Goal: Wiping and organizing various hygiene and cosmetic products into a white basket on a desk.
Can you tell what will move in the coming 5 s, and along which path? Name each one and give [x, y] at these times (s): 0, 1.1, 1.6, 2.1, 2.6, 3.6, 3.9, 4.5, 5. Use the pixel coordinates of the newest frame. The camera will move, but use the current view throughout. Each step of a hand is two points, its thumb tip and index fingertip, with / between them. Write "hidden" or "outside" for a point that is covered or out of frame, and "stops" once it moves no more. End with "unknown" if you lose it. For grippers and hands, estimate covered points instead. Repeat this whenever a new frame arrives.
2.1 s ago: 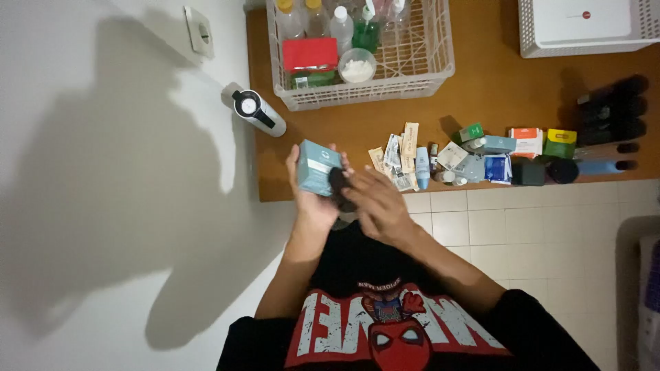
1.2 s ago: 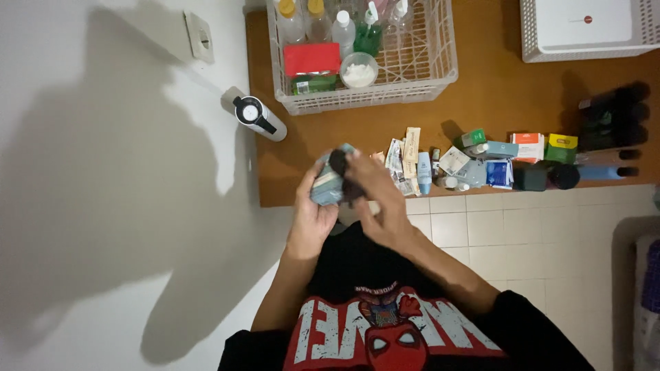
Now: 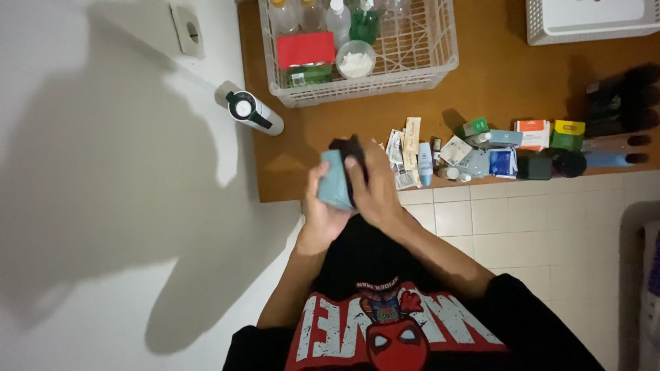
light blue carton box: [334, 180] [341, 175] [347, 180] [334, 175] [348, 158] [330, 168] [334, 173] [348, 176] [347, 181]
black wiping cloth: [351, 161] [364, 146] [371, 157] [343, 164] [336, 189] [344, 183] [355, 181] [376, 167] [371, 150]
left hand: [320, 165]/[346, 158] [332, 172]/[342, 158] [333, 170]/[345, 160] [317, 156]/[332, 148] [325, 165]/[342, 160] [316, 156]/[338, 159] [320, 159]/[341, 161] [323, 170]/[344, 164] [354, 174]/[356, 165]
right hand: [350, 159]/[347, 149] [359, 150]/[364, 150] [370, 159]/[366, 137] [351, 175]/[346, 153] [356, 196]/[337, 179] [351, 192]/[345, 166] [354, 176]/[358, 157] [374, 164]/[372, 143] [376, 150]/[380, 123]

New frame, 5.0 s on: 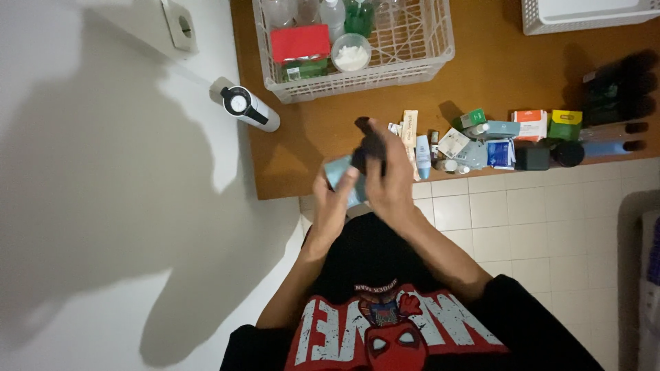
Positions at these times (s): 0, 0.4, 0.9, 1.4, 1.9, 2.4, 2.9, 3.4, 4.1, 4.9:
light blue carton box: [345, 179] [311, 171] [305, 169] [398, 81] [392, 31] [379, 42] [385, 55] stops
light blue carton box: [502, 129] [502, 129] [502, 129] [502, 129] [502, 129] [502, 129] [502, 129] [502, 129] [502, 129] [543, 129]
black wiping cloth: [369, 148] [351, 169] [337, 156] [347, 164] stops
left hand: [352, 174]/[354, 163] [293, 164]/[302, 159] [303, 166]/[296, 163] [380, 117]/[380, 66] [379, 17]/[384, 19] [371, 20]/[375, 40] [371, 20]/[367, 25] [423, 138]/[424, 127] [498, 152]/[513, 118] [518, 139]/[508, 107]
right hand: [374, 148]/[378, 121] [355, 173]/[346, 149] [333, 167]/[337, 148] [383, 85]/[404, 60] [385, 19]/outside [378, 35]/[387, 21] [393, 14]/[401, 0] [437, 165]/[441, 154] [544, 149]/[546, 125] [577, 139]/[591, 120]

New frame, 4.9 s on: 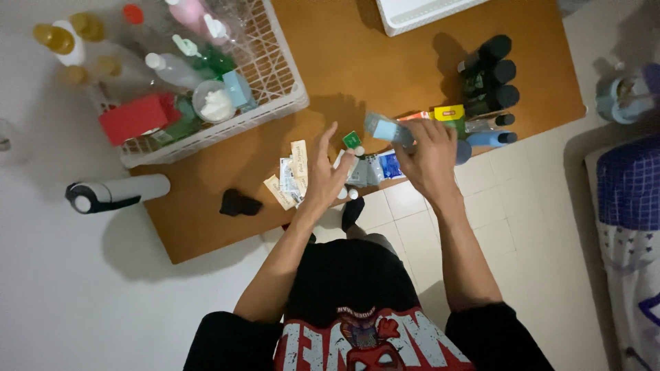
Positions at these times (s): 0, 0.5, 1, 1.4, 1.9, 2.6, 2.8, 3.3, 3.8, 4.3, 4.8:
light blue carton box: [390, 130] [240, 199] [207, 233] [212, 214] [196, 227] [178, 221] [200, 227] [229, 246] [211, 235] [226, 241] [200, 230]
black wiping cloth: [239, 203] [238, 201] [236, 199] [167, 258] [159, 229] [205, 226] [166, 252] [176, 232] [160, 246] [179, 220] [165, 260]
left hand: [351, 154]/[334, 123] [218, 209]/[194, 185] [162, 240]/[168, 225] [158, 237]/[184, 223] [135, 245]/[163, 225] [102, 247]/[133, 225] [136, 244]/[166, 225] [175, 258]/[182, 235] [156, 240]/[167, 230] [176, 249]/[202, 237] [148, 238]/[172, 231]
right hand: [396, 146]/[399, 125] [242, 222]/[245, 196] [240, 209]/[230, 194] [164, 275]/[139, 257] [161, 259]/[138, 236] [192, 247]/[190, 238] [149, 274]/[142, 267] [158, 250]/[160, 247] [149, 260]/[125, 249] [176, 231]/[150, 219] [158, 280]/[138, 266]

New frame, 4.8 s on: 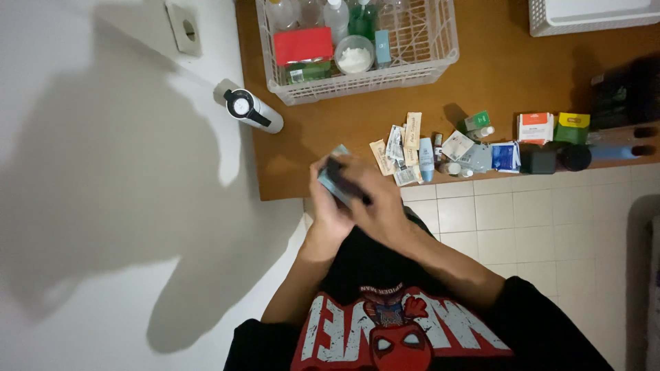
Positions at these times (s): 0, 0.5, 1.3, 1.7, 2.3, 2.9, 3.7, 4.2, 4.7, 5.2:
light blue carton box: [333, 173] [324, 168] [362, 180] [349, 181] [353, 202] [320, 180] [338, 179] [339, 185] [335, 158] [326, 178]
black wiping cloth: [343, 181] [332, 189] [380, 140] [374, 150] [355, 155] [330, 174] [326, 202] [354, 175] [343, 178] [358, 152]
left hand: [320, 160]/[346, 158] [303, 162]/[341, 153] [343, 173]/[347, 149] [333, 164]/[349, 158] [343, 168]/[356, 164] [314, 170]/[325, 162] [315, 175]/[341, 179] [317, 170]/[349, 169] [315, 164]/[326, 165] [312, 170]/[326, 167]
right hand: [352, 193]/[346, 173] [333, 199]/[340, 186] [390, 127]/[378, 136] [370, 161]/[377, 146] [359, 159]/[352, 153] [344, 193]/[329, 169] [343, 213]/[324, 196] [363, 192]/[351, 172] [344, 204]/[333, 184] [364, 160]/[360, 145]

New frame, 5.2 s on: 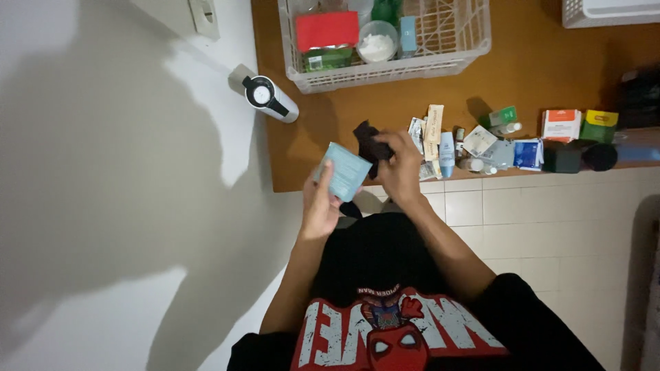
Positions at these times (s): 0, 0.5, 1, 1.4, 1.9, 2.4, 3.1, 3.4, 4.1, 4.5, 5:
light blue carton box: [342, 172] [352, 166] [407, 125] [447, 55] [432, 23] [421, 33] [418, 38] stops
black wiping cloth: [372, 145] [351, 136] stops
left hand: [329, 163]/[342, 160] [356, 173]/[345, 151] [404, 127]/[397, 80] [443, 38]/[435, 15] [411, 20]/[407, 7] [413, 24]/[411, 11] [407, 35]/[406, 9] [410, 30]/[407, 11] [405, 33]/[406, 10] [409, 23]/[405, 5] [367, 78]/[367, 67]
right hand: [381, 154]/[378, 138] [361, 166]/[365, 144] [418, 136]/[432, 112] [449, 44]/[476, 20] [439, 10]/[453, 2] [421, 28]/[438, 10] [428, 27]/outside [432, 21]/outside [423, 39]/outside [440, 23]/outside [438, 82]/[432, 67]

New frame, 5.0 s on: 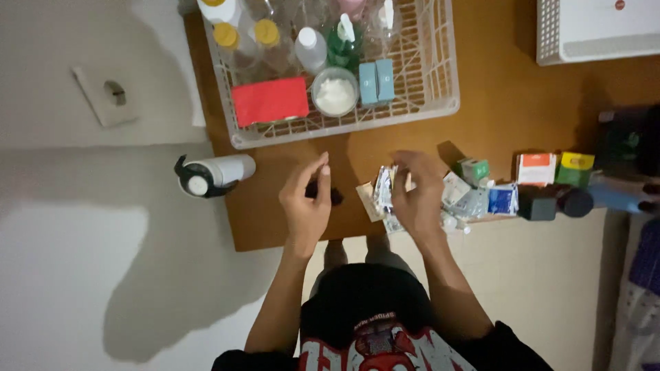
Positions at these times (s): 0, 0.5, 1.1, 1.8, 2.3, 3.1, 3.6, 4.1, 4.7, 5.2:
black wiping cloth: [324, 193] [322, 200] [320, 210] [468, 220] [503, 143] [490, 130] stops
pile of toiletry sachets: [383, 198] [383, 198] [383, 198] [383, 198] [383, 198] [383, 198] [392, 182] [401, 167] [417, 157] [459, 162]
left hand: [325, 167]/[324, 156] [322, 215]/[318, 201] [314, 213]/[307, 209] [476, 245]/[477, 219] [505, 177]/[499, 164] [374, 217]/[366, 197] [385, 212]/[371, 186] [399, 198]/[389, 172] [407, 181]/[402, 158] [519, 135]/[513, 125]
right hand: [404, 166]/[396, 152] [327, 216]/[331, 193] [336, 224]/[334, 215] [488, 256]/[503, 242] [531, 166]/[538, 151] [399, 248]/[405, 232] [376, 220]/[381, 195] [381, 208]/[392, 181] [400, 195]/[413, 171] [572, 154]/[582, 143]

